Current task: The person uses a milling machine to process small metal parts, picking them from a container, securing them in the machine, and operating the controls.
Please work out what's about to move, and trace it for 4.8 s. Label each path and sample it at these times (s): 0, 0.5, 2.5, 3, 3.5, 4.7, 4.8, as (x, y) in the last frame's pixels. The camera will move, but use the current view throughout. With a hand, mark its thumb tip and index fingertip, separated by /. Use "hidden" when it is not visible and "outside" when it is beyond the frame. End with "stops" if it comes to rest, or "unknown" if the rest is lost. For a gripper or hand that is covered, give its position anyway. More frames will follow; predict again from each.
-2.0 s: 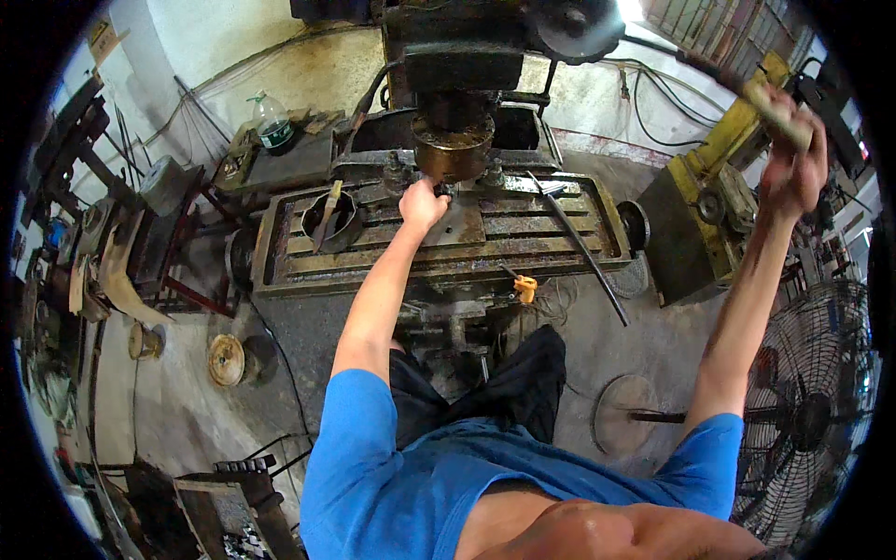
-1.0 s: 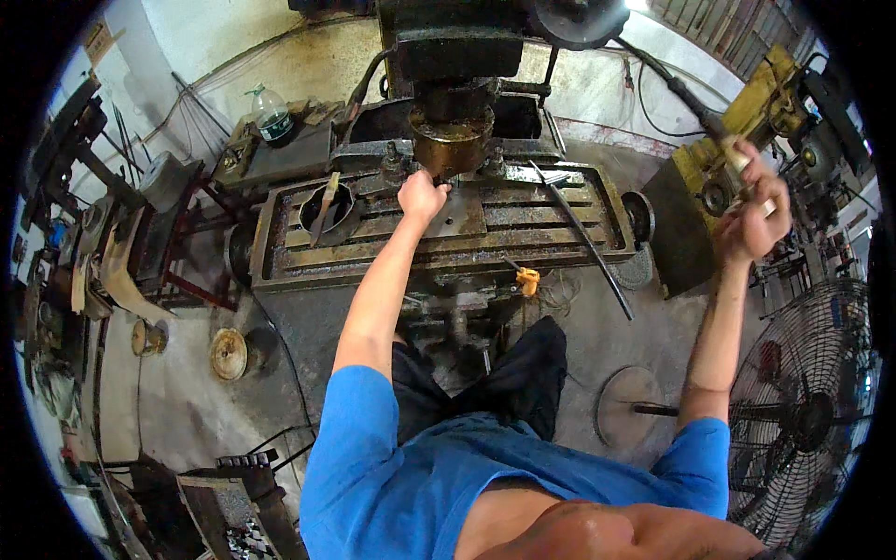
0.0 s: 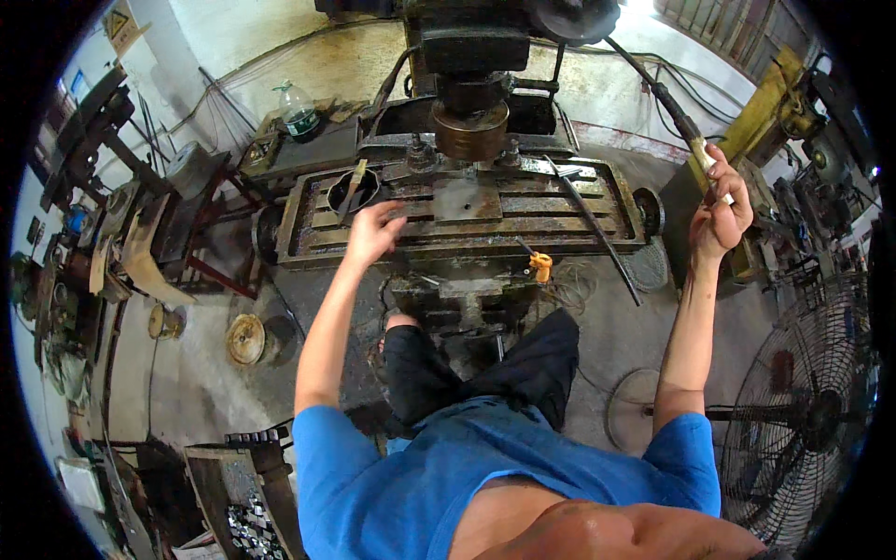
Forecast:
machine feed lever with pale grip: (675, 112) (662, 126) hidden (720, 31) stops
yellow air blow gun: (540, 265) (540, 265) (540, 265) (540, 265) (569, 243) (399, 349) (495, 247)
small square metal part: hidden hidden hidden hidden (200, 396) (294, 381) (285, 385)
left hand: (402, 221)/(400, 208) (215, 398)/(209, 391) (261, 514)/(249, 506) (233, 503)/(226, 501) (187, 404)/(194, 397) (306, 387)/(288, 370) (299, 383)/(288, 378)
right hand: (718, 201)/(717, 193) (716, 190)/(711, 168) unknown

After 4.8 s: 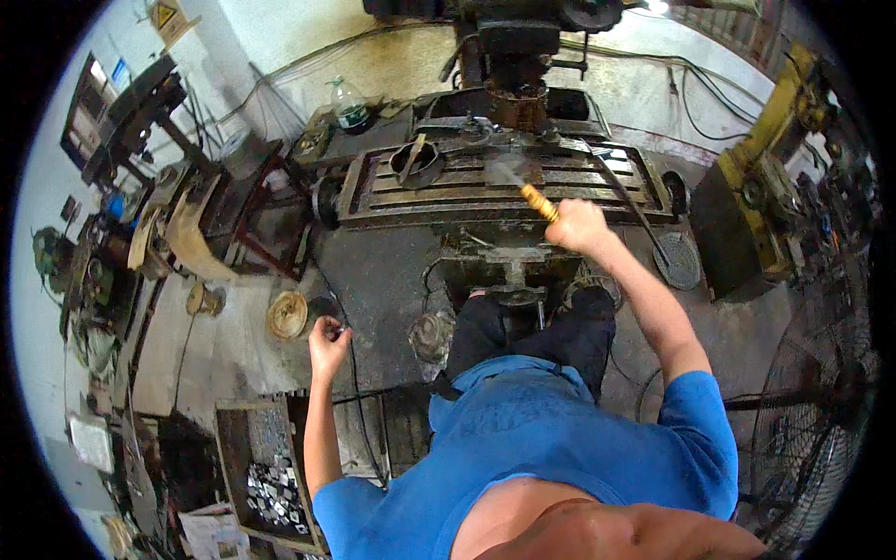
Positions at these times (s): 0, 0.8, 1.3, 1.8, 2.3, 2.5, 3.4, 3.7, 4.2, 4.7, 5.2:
machine feed lever with pale grip: outside outside outside outside outside outside (650, 16) (645, 46) (645, 49) (651, 48) (656, 48)
yellow air blow gun: (538, 202) (487, 299) (545, 213) (576, 215) (574, 226) stops
wooden-handled oil brush: (412, 157) (412, 157) (412, 157) (412, 157) (412, 157) (412, 157) (412, 157) (412, 157) (412, 157) (404, 160) (395, 171)
small square metal part: (333, 332) (406, 282) (431, 228) (509, 165) (507, 164) (511, 153) (511, 150) (507, 151) hidden hidden hidden
left hand: (347, 331)/(337, 325) (396, 273)/(395, 281) (432, 224)/(426, 229) (508, 179)/(504, 168) (506, 170)/(505, 161) (509, 163)/(509, 154) (512, 158)/(500, 156) (513, 159)/(498, 161) (461, 155)/(456, 151) (396, 178)/(393, 171) (379, 183)/(381, 178)
right hand: (550, 236)/(561, 227) (527, 314)/(527, 301) (568, 247)/(568, 238) (579, 233)/(572, 224) (583, 253)/(583, 242) (603, 250)/(600, 235) (769, 83)/(748, 52) (737, 143)/(727, 121) (732, 146)/(727, 121) (732, 138)/(727, 111) (734, 137)/(729, 108)

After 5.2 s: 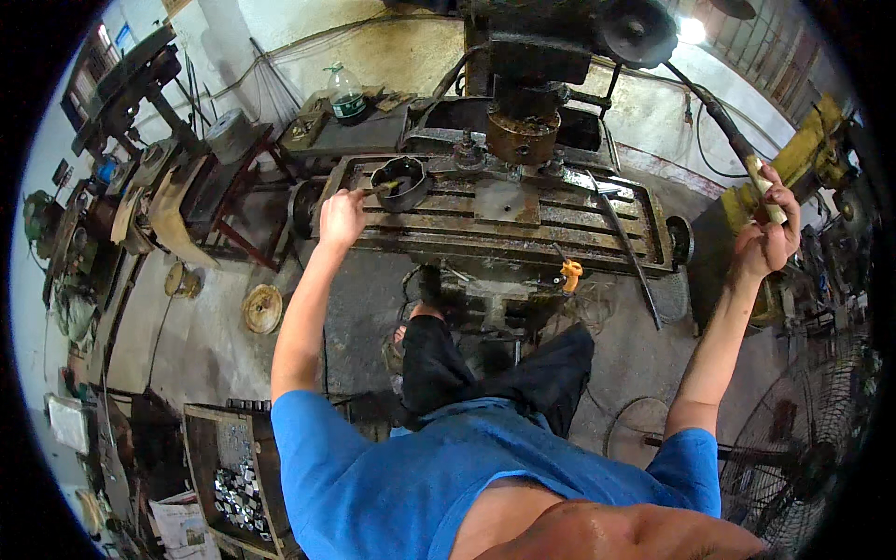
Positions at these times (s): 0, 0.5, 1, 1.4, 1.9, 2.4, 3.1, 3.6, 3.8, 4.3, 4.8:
machine feed lever with pale grip: (725, 123) (728, 129) (726, 135) (718, 136) (713, 146) (697, 144) (722, 133) (755, 128) (763, 94) (761, 48) (761, 48)
wooden-handled oil brush: (378, 189) (371, 201) (483, 180) (494, 182) (402, 166) (403, 179) stops
small square metal part: hidden hidden hidden hidden hidden hidden (217, 484) (211, 432) (210, 402) (215, 324) (285, 321)
left hand: (359, 201)/(362, 195) (344, 210)/(345, 216) (470, 175)/(468, 176) (482, 182)/(480, 183) (394, 183)/(391, 180) (378, 211)/(363, 193) (221, 480)/(212, 482) (228, 478)/(221, 476) (214, 465)/(208, 466) (206, 328)/(202, 316) (273, 306)/(281, 306)
right hand: (768, 225)/(772, 193) (765, 222)/(770, 188) (761, 230)/(764, 201) (751, 239)/(758, 208) (739, 245)/(742, 220) (728, 240)/(727, 223) (766, 200)/(768, 178) (792, 167)/(791, 144) (807, 156)/(807, 134) (711, 250)/(712, 228) (559, 296)/(560, 290)

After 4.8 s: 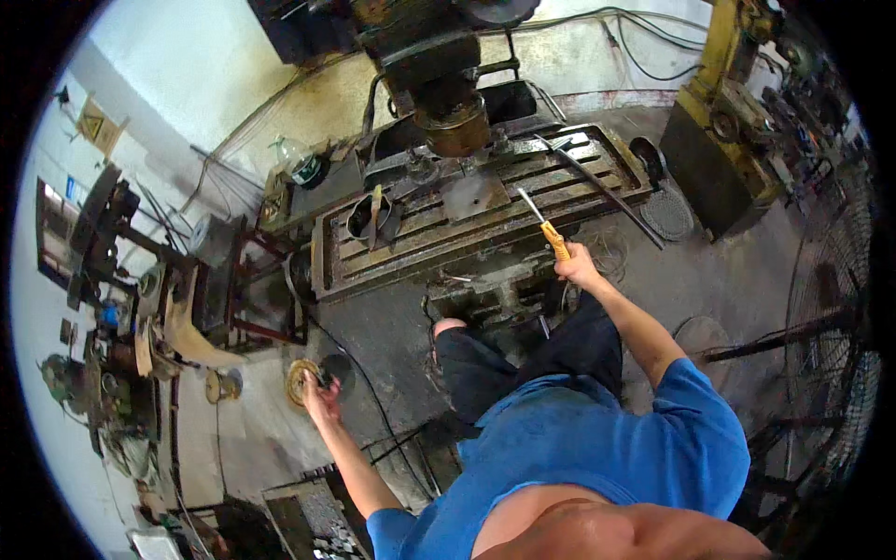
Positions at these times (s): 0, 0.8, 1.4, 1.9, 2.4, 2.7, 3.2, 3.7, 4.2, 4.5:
machine feed lever with pale grip: outside outside outside outside outside outside outside outside (624, 34) (626, 41)
yellow air blow gun: (554, 239) (496, 212) (506, 326) (538, 291) (568, 190) (555, 226) (563, 235) stops
small square metal part: (323, 379) (328, 394) (433, 307) (437, 285) (459, 208) (470, 187) (474, 171) (467, 169) stops
left hand: (308, 370)/(315, 368) (316, 393)/(323, 391) (419, 308)/(423, 301) (427, 284)/(431, 284) (472, 211)/(457, 207) (483, 194)/(466, 188) (477, 179)/(469, 172) (474, 174)/(460, 175) (473, 177)/(458, 179) (467, 178)/(456, 173)
right hand: (561, 258)/(560, 253) (517, 229)/(522, 222) (550, 341)/(547, 321) (575, 308)/(571, 296) (577, 217)/(558, 205) (567, 239)/(568, 234) (605, 235)/(594, 219) outside (712, 108)/(706, 89) (707, 115)/(703, 97)

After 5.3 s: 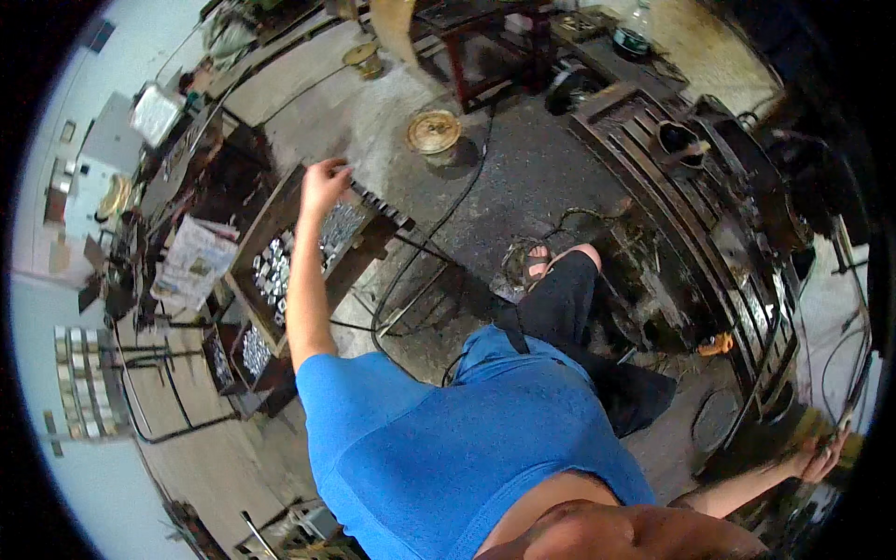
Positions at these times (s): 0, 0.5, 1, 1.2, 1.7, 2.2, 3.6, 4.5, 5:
machine feed lever with pale grip: (855, 385) (866, 366) hidden hidden hidden hidden hidden hidden hidden
yellow air blow gun: (717, 344) (717, 344) (717, 344) (717, 344) (717, 344) (717, 344) (755, 278) (740, 342) (720, 343)
small square metal part: hidden (273, 250) (288, 256) (296, 223) (335, 114) (517, 135) (507, 139) (726, 233) (741, 232)
left hand: (348, 173)/(346, 167) (278, 254)/(267, 252) (296, 260)/(285, 258) (295, 267)/(285, 264) (322, 111)/(330, 108) (510, 116)/(516, 126) (500, 122)/(503, 130) (724, 240)/(725, 226) (738, 237)/(741, 229)

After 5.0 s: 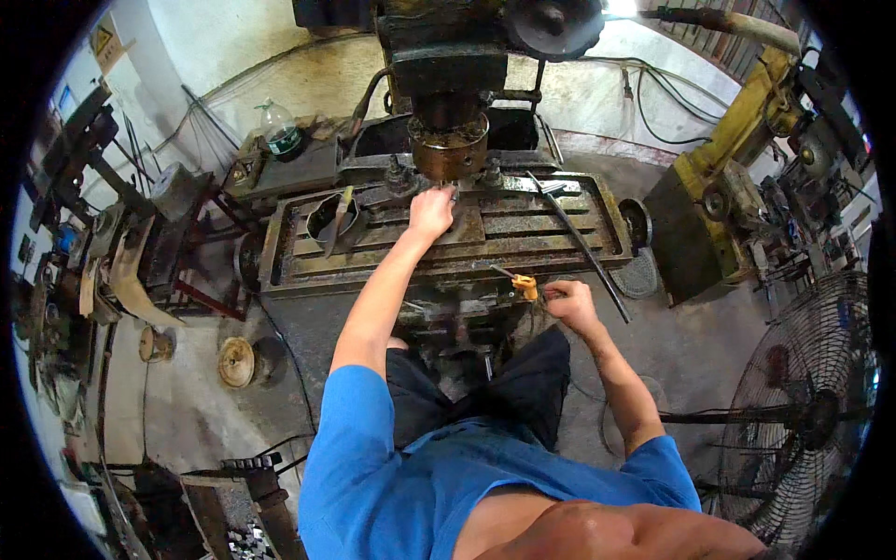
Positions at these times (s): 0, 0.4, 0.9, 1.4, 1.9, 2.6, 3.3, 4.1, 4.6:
machine feed lever with pale grip: (707, 18) (707, 18) (665, 111) (667, 111) (667, 112) (659, 121) (652, 136) (664, 113) (682, 79)
wooden-handled oil brush: (339, 218) (339, 218) (339, 218) (344, 209) (384, 209) (429, 202) (345, 207) (358, 200) (358, 200)
left hand: (453, 204)/(449, 196) (449, 199)/(439, 189) (448, 198)/(430, 203) (358, 221)/(343, 201) (362, 226)/(364, 224) (415, 207)/(416, 208) (345, 235)/(334, 229) (217, 516)/(208, 510) (253, 526)/(245, 528)
right hand: (552, 301)/(550, 286) (774, 76)/(770, 37) (742, 211)/(733, 177) (728, 217)/(731, 185) (723, 207)/(728, 177) (713, 221)/(714, 196) (701, 226)/(695, 212) (732, 177)/(728, 154) (754, 143)/(751, 121)

